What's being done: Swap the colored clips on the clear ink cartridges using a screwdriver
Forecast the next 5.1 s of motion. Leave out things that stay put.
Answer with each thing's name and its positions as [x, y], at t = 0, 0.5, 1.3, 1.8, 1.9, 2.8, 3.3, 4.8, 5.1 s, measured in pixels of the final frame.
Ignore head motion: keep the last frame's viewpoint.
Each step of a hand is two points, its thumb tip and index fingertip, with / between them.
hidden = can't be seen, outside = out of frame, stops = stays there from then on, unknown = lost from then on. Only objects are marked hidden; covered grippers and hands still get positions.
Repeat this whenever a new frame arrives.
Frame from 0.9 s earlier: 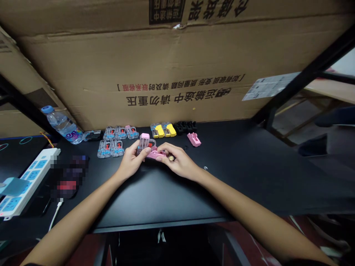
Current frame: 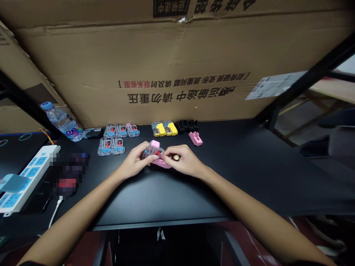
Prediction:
small screwdriver: [175, 157] [175, 157] [201, 134] [202, 132] [203, 132] [169, 152] hidden [167, 159] [167, 163]
clear ink cartridge with pink cap: [154, 151] [153, 150] [141, 149] [142, 152] [142, 152] [147, 141] [144, 132] stops
pink clip: [162, 163] [162, 161] [191, 139] [192, 138] stops
clear ink cartridge with yellow cap: [156, 129] [156, 129] [156, 129] [156, 129] [156, 129] [156, 129] [156, 129] [148, 153] [149, 153]
yellow clip: [161, 129] [161, 129] [161, 129] [161, 129] [161, 129] [161, 129] [160, 129] [153, 152] [156, 154]
left hand: [157, 156]/[157, 154] [156, 154]/[154, 152] [147, 148]/[140, 140] [136, 138]/[137, 135] [140, 144]/[140, 145] [148, 156]/[151, 147] [151, 155]/[150, 138] [152, 162]/[154, 143] [154, 161]/[151, 142]
right hand: [162, 156]/[163, 162] [161, 154]/[164, 161] [193, 135]/[194, 138] [195, 130]/[196, 131] [195, 130]/[195, 132] [162, 152]/[160, 153] [169, 141]/[161, 137] [159, 161]/[155, 156] [159, 160]/[153, 155]

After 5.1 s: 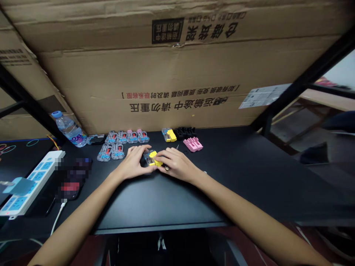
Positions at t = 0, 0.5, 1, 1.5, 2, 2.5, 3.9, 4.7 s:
small screwdriver: [166, 168] [176, 160] [182, 155] [174, 155] [173, 152] [173, 153] [171, 152] [173, 150]
clear ink cartridge with yellow cap: [149, 158] [142, 153] [145, 162] [146, 163] [146, 163] [146, 162] [146, 160] [139, 155]
yellow clip: [155, 158] [158, 155] [158, 166] [159, 169] [159, 170] [159, 169] [159, 167] [152, 155]
left hand: [154, 166]/[151, 148] [153, 165]/[152, 151] [156, 175]/[155, 162] [155, 176]/[155, 161] [157, 177]/[156, 165] [157, 176]/[155, 164] [156, 173]/[155, 161] [152, 160]/[150, 153]
right hand: [158, 165]/[153, 160] [162, 160]/[159, 155] [183, 141]/[171, 151] [163, 156]/[163, 156] [162, 155]/[163, 157] [162, 155]/[161, 158] [160, 153]/[162, 157] [162, 151]/[162, 155]

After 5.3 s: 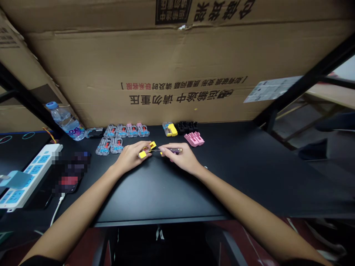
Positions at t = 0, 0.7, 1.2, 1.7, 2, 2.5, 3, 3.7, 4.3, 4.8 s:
small screwdriver: [171, 150] [170, 152] [171, 151] [181, 146] [183, 143] [169, 154] [169, 154] [173, 155] stops
clear ink cartridge with yellow cap: [144, 153] [147, 155] [142, 152] [136, 141] [141, 143] [150, 141] [149, 142] [154, 149] stops
yellow clip: [152, 146] [153, 145] [151, 147] [149, 142] [156, 146] [159, 153] [159, 153] [160, 158] stops
small yellow ring: hidden hidden [152, 154] [165, 155] stops
left hand: [151, 154]/[151, 150] [149, 153]/[152, 147] [148, 154]/[148, 148] [147, 146]/[139, 139] [151, 150]/[146, 142] [153, 149]/[153, 144] [152, 148]/[153, 146] [152, 154]/[154, 149] stops
right hand: [161, 148]/[159, 153] [159, 151]/[157, 155] [161, 150]/[159, 153] [170, 144]/[171, 153] [173, 140]/[170, 149] [159, 156]/[158, 153] [159, 153]/[158, 150] [163, 152]/[162, 156] stops

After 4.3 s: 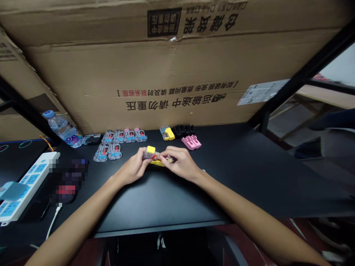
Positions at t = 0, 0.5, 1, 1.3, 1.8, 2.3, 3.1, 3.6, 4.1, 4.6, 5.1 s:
small screwdriver: [170, 159] [169, 159] [177, 152] [190, 140] [197, 136] [188, 148] [174, 145] [171, 143] [170, 144] [168, 154] [173, 156]
clear ink cartridge with yellow cap: [151, 154] [151, 153] [140, 145] [138, 144] [135, 150] [136, 152] [134, 151] [133, 154] [129, 152] [126, 150] [126, 150]
yellow clip: [158, 163] [158, 163] [165, 155] [184, 144] [192, 142] stops
clear ink cartridge with yellow cap: [164, 133] [164, 133] [164, 133] [164, 133] [164, 133] [164, 133] [164, 133] [164, 136] [161, 137] [153, 151] [145, 152]
yellow clip: [170, 134] [170, 134] [170, 134] [170, 134] [170, 134] [170, 134] [170, 134] [169, 136] [167, 138] [159, 151] [158, 154]
left hand: [149, 160]/[150, 153] [150, 159]/[151, 155] [142, 146]/[142, 146] [141, 148]/[135, 135] [138, 150]/[137, 143] [138, 151]/[138, 148] [138, 152]/[138, 150] [135, 144]/[133, 131] [139, 153]/[143, 149] [150, 158]/[154, 147] [147, 153]/[149, 149]
right hand: [160, 156]/[158, 160] [160, 156]/[159, 160] [167, 149]/[168, 153] [186, 140]/[187, 145] [193, 137]/[195, 140] [190, 150]/[190, 156] [172, 145]/[168, 141] [166, 144]/[170, 141] [164, 145]/[168, 137] [158, 157]/[156, 151] [161, 156]/[158, 153]

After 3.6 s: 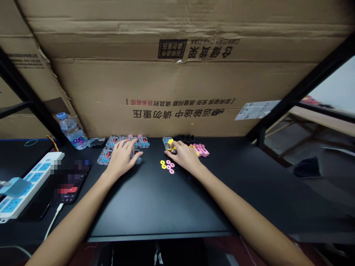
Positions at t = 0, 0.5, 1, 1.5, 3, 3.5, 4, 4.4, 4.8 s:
small screwdriver: [173, 151] [172, 152] [171, 161] [175, 163] [176, 162] [182, 155] [177, 158] [175, 159] [173, 156]
clear ink cartridge with yellow cap: [137, 157] [134, 155] [131, 153] stops
clear ink cartridge with yellow cap: [167, 143] [164, 144] [157, 156] [150, 156] [149, 167] [150, 167] [140, 160] [148, 167] [151, 167]
yellow clip: [171, 143] [169, 145] [163, 156] [161, 159] [161, 179] [162, 177] [152, 158] [155, 159] [155, 157]
left hand: [139, 148]/[138, 136] [142, 158]/[146, 154] [153, 163]/[158, 153] [151, 157]/[152, 154] [158, 184]/[156, 172] [159, 182]/[159, 168] [152, 165]/[152, 159] [153, 167]/[153, 164] [150, 167]/[153, 161]
right hand: [168, 151]/[172, 149] [166, 152]/[170, 144] [161, 163]/[159, 156] [164, 161]/[161, 159] [164, 157]/[162, 170] [171, 147]/[170, 161] [166, 153]/[166, 165] [163, 161]/[162, 164] [163, 152]/[160, 160]

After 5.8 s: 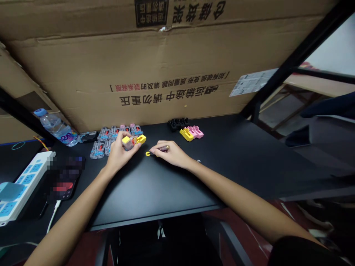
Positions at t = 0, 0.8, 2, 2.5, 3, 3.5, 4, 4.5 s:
small screwdriver: [161, 149] [163, 153] [166, 152] [187, 130] [188, 129] [188, 129] [186, 130] [207, 123]
clear ink cartridge with yellow cap: [129, 143] [146, 142] [144, 145] [141, 144] [145, 151] [140, 149] [138, 146] [138, 146]
yellow clip: [141, 140] [154, 152] [156, 155] [178, 133] [179, 136] stops
small yellow ring: [148, 154] hidden hidden [156, 152] stops
left hand: [140, 144]/[131, 138] [149, 149]/[148, 142] [144, 148]/[145, 145] [144, 148]/[139, 133] [145, 150]/[142, 141] [145, 155]/[145, 148] [139, 151]/[141, 144] [136, 145]/[136, 141]
right hand: [151, 150]/[151, 154] [151, 156]/[151, 155] [156, 149]/[159, 157] [182, 131]/[183, 133] [183, 127]/[184, 131] [182, 126]/[184, 134] [180, 126]/[182, 135] [200, 116]/[192, 121]

